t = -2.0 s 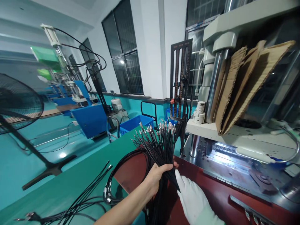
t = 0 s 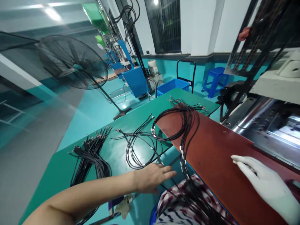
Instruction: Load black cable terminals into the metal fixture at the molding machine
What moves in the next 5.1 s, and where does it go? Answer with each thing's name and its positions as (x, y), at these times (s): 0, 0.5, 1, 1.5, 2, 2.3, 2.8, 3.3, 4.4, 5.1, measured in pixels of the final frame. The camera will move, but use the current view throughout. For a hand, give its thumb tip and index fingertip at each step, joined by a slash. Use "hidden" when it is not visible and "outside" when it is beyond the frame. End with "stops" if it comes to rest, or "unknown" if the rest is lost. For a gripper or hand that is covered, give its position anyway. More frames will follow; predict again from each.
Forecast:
loose looped black cables: (138, 142) (138, 142) (138, 142) (138, 142) (132, 142) (132, 125) stops
bunch of black cables with white labels: (183, 153) (183, 153) (183, 153) (183, 153) (183, 153) (183, 153) (183, 153) (195, 146) (218, 151) (219, 148)
pair of black cables: (171, 184) (180, 165) (184, 165) (198, 161) (233, 144) (214, 159) (204, 162) (206, 161) hidden hidden
left hand: (159, 189)/(177, 172) (169, 162)/(177, 155) (180, 168)/(186, 165) (168, 176)/(174, 175) (133, 135)/(133, 135) (157, 168)/(156, 144) (159, 134)/(156, 140) (201, 164)/(196, 166) (186, 114)/(187, 109) (207, 90)/(215, 94)
right hand: (240, 166)/(235, 160) (240, 164)/(233, 160) (220, 154)/(210, 151) (182, 134)/(181, 135) (238, 116)/(226, 105) (213, 132)/(211, 129) (204, 136)/(199, 130) (200, 129)/(197, 134) (226, 127)/(223, 128) (210, 131)/(203, 126)

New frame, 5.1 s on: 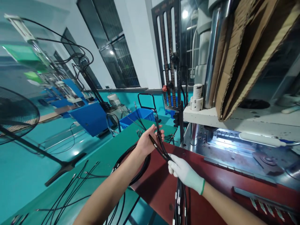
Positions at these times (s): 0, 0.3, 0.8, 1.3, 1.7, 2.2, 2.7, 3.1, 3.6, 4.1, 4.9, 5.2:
bunch of black cables with white labels: (178, 178) (176, 169) (175, 163) (175, 161) (173, 161) (160, 171) (177, 163) stops
metal fixture bar loaded with cables: (267, 201) (267, 201) (267, 201) (267, 201) (267, 201) (267, 201) (281, 206) (276, 205) (264, 193) (252, 188) stops
left hand: (155, 124)/(161, 126) (157, 126)/(161, 123) (169, 126)/(176, 127) (164, 122)/(173, 117) (162, 121)/(169, 115) (147, 110)/(149, 116) (181, 153)/(179, 150) (223, 173)/(225, 168) (236, 188)/(240, 183) (234, 186)/(239, 183) (233, 186)/(238, 186) (233, 186)/(238, 187)
right hand: (169, 161)/(163, 156) (171, 160)/(168, 156) (171, 151)/(169, 144) (175, 152)/(171, 147) (178, 152)/(173, 149) (197, 170)/(193, 159) outside outside outside/(288, 198) (257, 194)/(255, 189) (260, 204)/(266, 213) (261, 204)/(264, 211)

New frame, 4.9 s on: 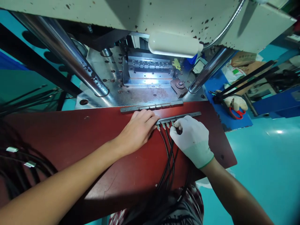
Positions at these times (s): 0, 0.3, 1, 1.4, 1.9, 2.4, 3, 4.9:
left hand: (156, 125)/(160, 122) (156, 125)/(160, 122) (157, 126)/(161, 121) (157, 126)/(162, 120) (154, 123)/(159, 119) (171, 122)/(173, 116) (174, 120)/(175, 117) unknown
right hand: (175, 125)/(178, 130) (175, 125)/(177, 129) (180, 126)/(183, 128) (181, 125)/(184, 129) (197, 118)/(192, 114) (184, 118)/(182, 114) (184, 118)/(181, 114) (191, 113)/(188, 107)

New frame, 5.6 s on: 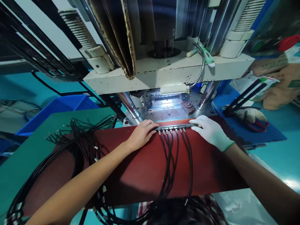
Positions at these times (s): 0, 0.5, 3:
metal fixture bar loaded with cables: (172, 128) (163, 127) (165, 125)
left hand: (157, 131)/(161, 128) (151, 135)/(155, 130) (150, 130)/(153, 127)
right hand: (193, 125)/(190, 122) (164, 135)/(166, 135) (168, 100)/(171, 97)

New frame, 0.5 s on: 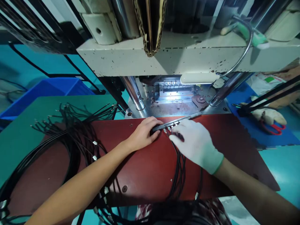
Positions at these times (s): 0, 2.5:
right hand: (175, 132)/(177, 132) (180, 92)/(182, 89)

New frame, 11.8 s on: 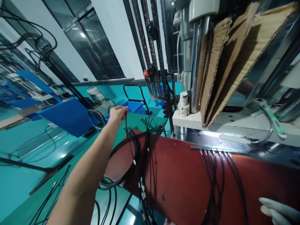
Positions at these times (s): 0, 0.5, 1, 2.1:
metal fixture bar loaded with cables: (217, 149) (217, 149) (217, 149) (225, 156)
single black cable: (132, 156) (147, 146) (149, 164) hidden
left hand: (129, 108)/(127, 110) (141, 106)/(139, 108) (160, 136)/(159, 137) (215, 156)/(217, 154)

